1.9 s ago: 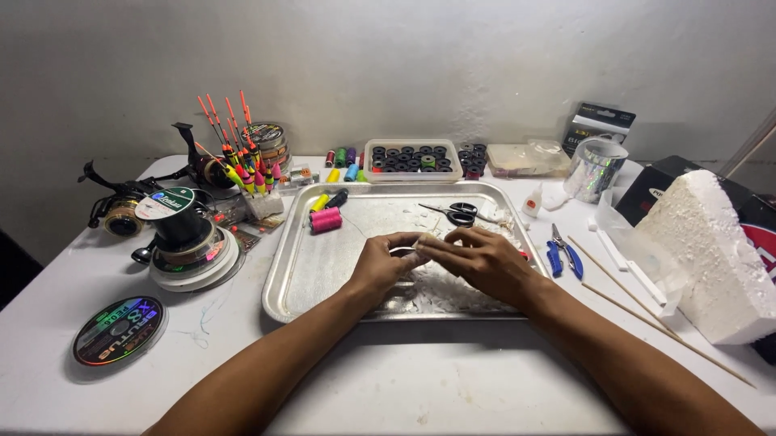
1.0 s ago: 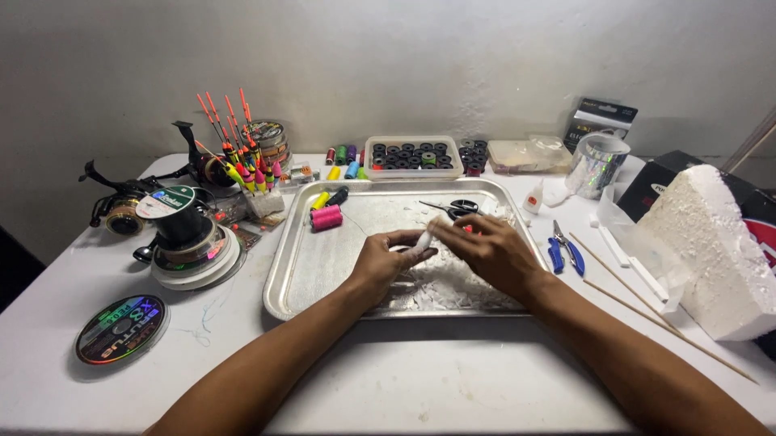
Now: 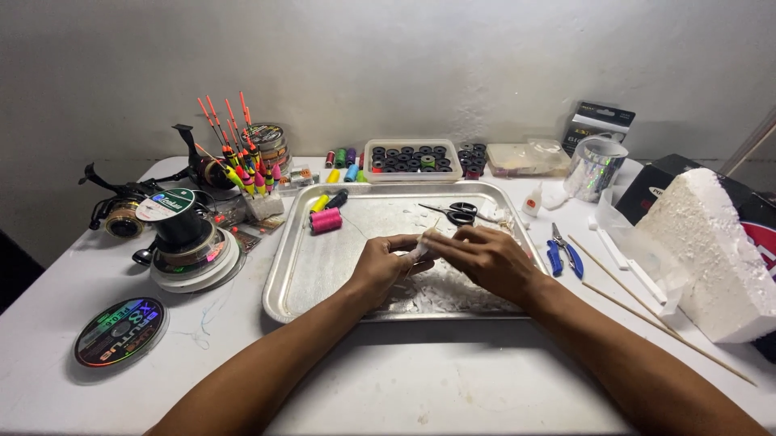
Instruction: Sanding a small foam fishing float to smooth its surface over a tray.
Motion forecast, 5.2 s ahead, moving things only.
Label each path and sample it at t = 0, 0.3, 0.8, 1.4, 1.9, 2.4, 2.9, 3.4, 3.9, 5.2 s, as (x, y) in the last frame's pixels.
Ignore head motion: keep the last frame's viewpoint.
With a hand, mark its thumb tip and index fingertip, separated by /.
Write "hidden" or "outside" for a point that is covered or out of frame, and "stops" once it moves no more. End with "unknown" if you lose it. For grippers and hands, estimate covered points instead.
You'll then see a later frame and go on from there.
white foam float on a thin stick: (421, 248) (420, 247) (420, 249) (422, 243) (421, 243) (422, 242) (424, 242) (426, 237) (436, 242) (434, 240)
small folded piece of sandpaper: (428, 236) (426, 236) (426, 238) (436, 226) (435, 226) (435, 228) (441, 223) (452, 233) (448, 254) (448, 264)
left hand: (426, 249)/(427, 238) (423, 253)/(426, 240) (425, 250)/(428, 238) (425, 246)/(429, 236) (422, 246)/(428, 236) (421, 246)/(427, 236) (421, 247)/(428, 237) (426, 249)/(429, 225) (431, 252)/(429, 217) (432, 253)/(430, 235)
right hand: (442, 252)/(427, 245) (442, 253)/(427, 248) (441, 255)/(425, 250) (448, 242)/(432, 232) (448, 243)/(433, 236) (447, 244)/(433, 237) (451, 240)/(438, 233) (459, 231)/(450, 227) (434, 245)/(438, 248) (445, 243)/(442, 232)

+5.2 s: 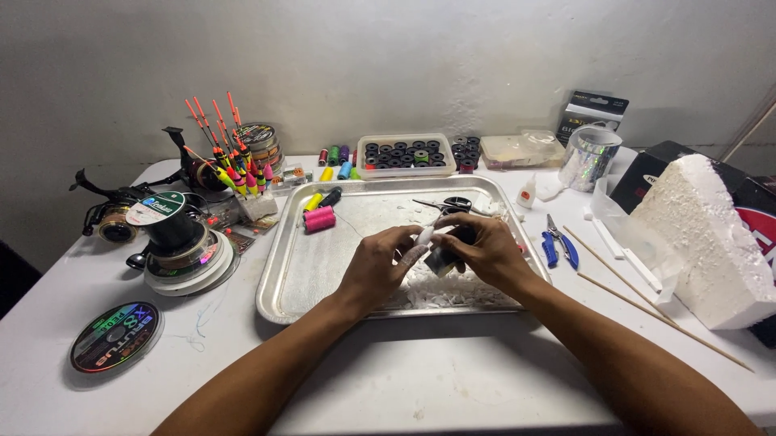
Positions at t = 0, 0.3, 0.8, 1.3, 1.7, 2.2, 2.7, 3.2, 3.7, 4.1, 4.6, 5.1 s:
white foam float on a thin stick: (426, 235) (430, 231) (427, 229) (427, 230) (427, 230) (428, 230) (430, 232) (431, 231) (429, 232) (428, 232) (416, 228) (409, 222)
small folded piece of sandpaper: (440, 258) (446, 253) (447, 247) (446, 249) (445, 248) (444, 248) (445, 250) (446, 250) (443, 248) (443, 247) (464, 218) (465, 218)
left hand: (424, 248)/(422, 230) (418, 242)/(422, 230) (414, 228)/(415, 217) (418, 236)/(419, 222) (419, 236)/(413, 224) (424, 238)/(423, 224) (421, 241)/(424, 235) (423, 240)/(428, 221) (426, 244)/(418, 229) (426, 245)/(419, 230) (414, 236)/(409, 216) (406, 225)/(411, 215)
right hand: (436, 237)/(433, 226) (443, 228)/(443, 222) (445, 224)/(446, 219) (442, 226)/(442, 221) (443, 225)/(442, 222) (443, 223)/(441, 218) (443, 222)/(442, 214) (445, 225)/(443, 219) (444, 226)/(443, 220) (444, 227)/(443, 221) (455, 224)/(460, 198) (452, 224)/(459, 208)

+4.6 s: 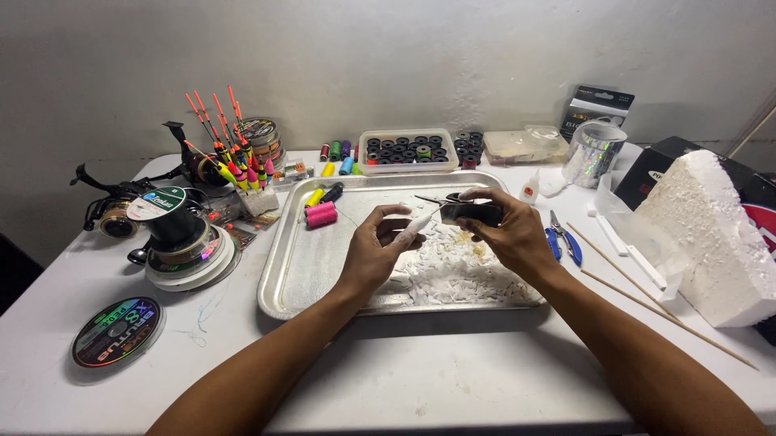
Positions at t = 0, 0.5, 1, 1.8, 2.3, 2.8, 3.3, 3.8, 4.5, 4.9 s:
white foam float on a thin stick: (418, 224) (411, 218) (407, 213) (421, 225) stops
small folded piece of sandpaper: (467, 214) (467, 214) (478, 208) (458, 212) (424, 221) (430, 216) (425, 224) (432, 215) (428, 222) (428, 220)
left hand: (416, 232)/(411, 212) (408, 221)/(412, 211) (398, 217)/(405, 209) (419, 233)/(422, 219) (422, 242)/(425, 217) (418, 239)/(423, 216) stops
right hand: (457, 220)/(463, 194) (454, 220)/(462, 204) (468, 206)/(467, 207) (462, 214)/(449, 206) (445, 226)/(426, 214) (449, 222)/(428, 212) (448, 229)/(427, 218) (451, 226)/(432, 214) (448, 229)/(429, 219) (452, 234)/(438, 229)

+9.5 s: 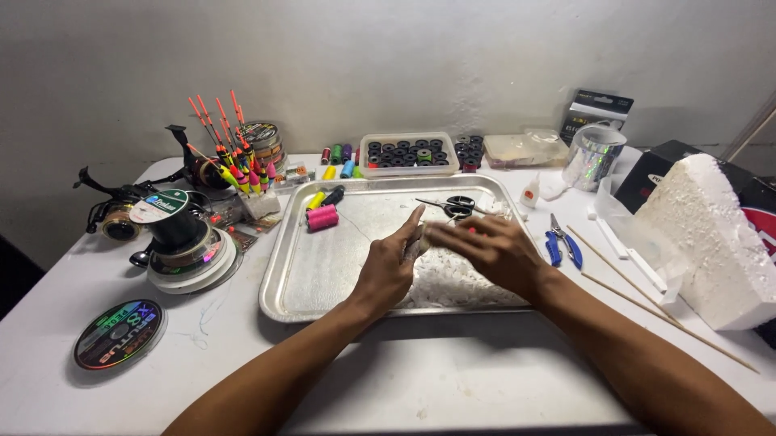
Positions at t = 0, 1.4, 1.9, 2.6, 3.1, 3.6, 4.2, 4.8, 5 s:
white foam float on a thin stick: (423, 235) (426, 219) (428, 218) (434, 223) (431, 227) stops
small folded piece of sandpaper: (430, 233) (431, 260) (438, 250) (451, 213) (443, 221) (436, 229) (455, 210) (442, 226) (440, 225)
left hand: (415, 247)/(422, 208) (418, 229)/(428, 206) (420, 230)/(431, 211) (425, 234)/(428, 213) (432, 236)/(427, 217) (428, 235)/(419, 226) (424, 229)/(413, 222) (425, 224)/(409, 207) (422, 221)/(417, 210)
right hand: (450, 239)/(432, 233) (447, 260)/(430, 255) (450, 256)/(436, 251) (473, 221)/(455, 213) (467, 227)/(449, 217) (460, 235)/(440, 225) (477, 216)/(459, 204) (452, 233)/(435, 218) (449, 232)/(437, 221)

